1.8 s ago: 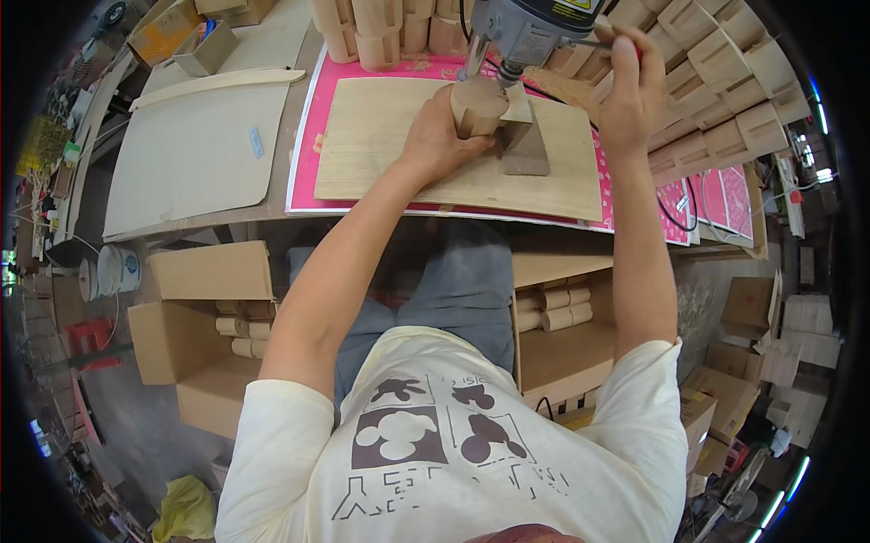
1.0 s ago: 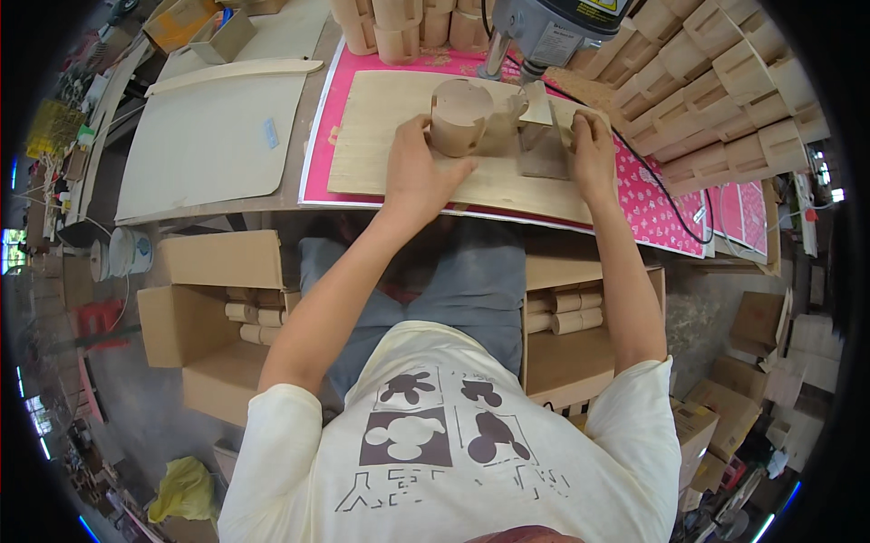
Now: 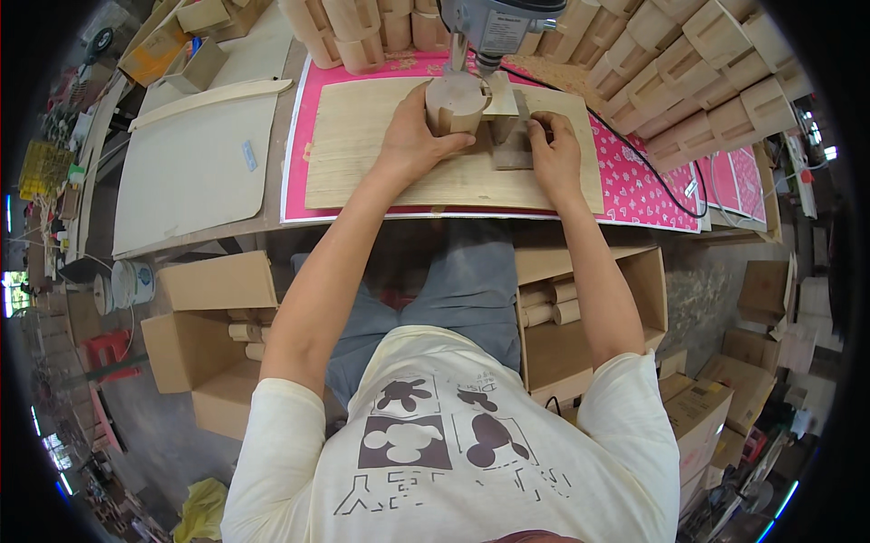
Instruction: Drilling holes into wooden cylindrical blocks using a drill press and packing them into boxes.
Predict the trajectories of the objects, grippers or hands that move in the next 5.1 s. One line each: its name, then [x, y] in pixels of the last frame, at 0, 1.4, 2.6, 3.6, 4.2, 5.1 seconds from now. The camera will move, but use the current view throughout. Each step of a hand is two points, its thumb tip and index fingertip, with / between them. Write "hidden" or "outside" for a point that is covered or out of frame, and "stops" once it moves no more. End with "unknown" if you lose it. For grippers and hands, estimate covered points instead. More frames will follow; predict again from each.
wooden cylindrical block: [457, 103] [466, 101] [443, 150] [543, 297] [533, 316] hidden
left hand: [472, 140]/[441, 88] [481, 134]/[446, 84] [446, 188]/[414, 134] [444, 220]/[448, 190] [416, 225]/[420, 195] [344, 291]/[336, 275]
right hand: [531, 122]/[532, 118] [603, 44]/[589, 30] [459, 199]/[483, 153] [539, 292]/[542, 303] [519, 277]/[520, 287] [528, 279]/[526, 282]

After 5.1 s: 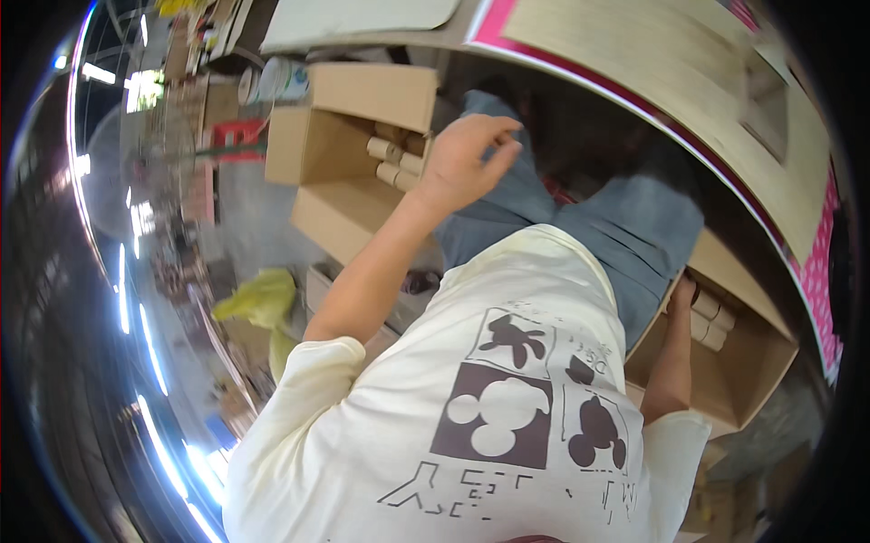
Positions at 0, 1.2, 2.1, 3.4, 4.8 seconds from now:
wooden cylindrical block: hidden hidden [398, 141] [662, 18] [726, 34]
left hand: [508, 150]/[508, 128] [487, 197]/[470, 192] [385, 147]/[388, 136] [667, 64]/outside [727, 79]/outside
right hand: [681, 263]/[676, 263] [707, 337]/[705, 335] [704, 287]/[699, 287] [611, 231]/[608, 224] unknown

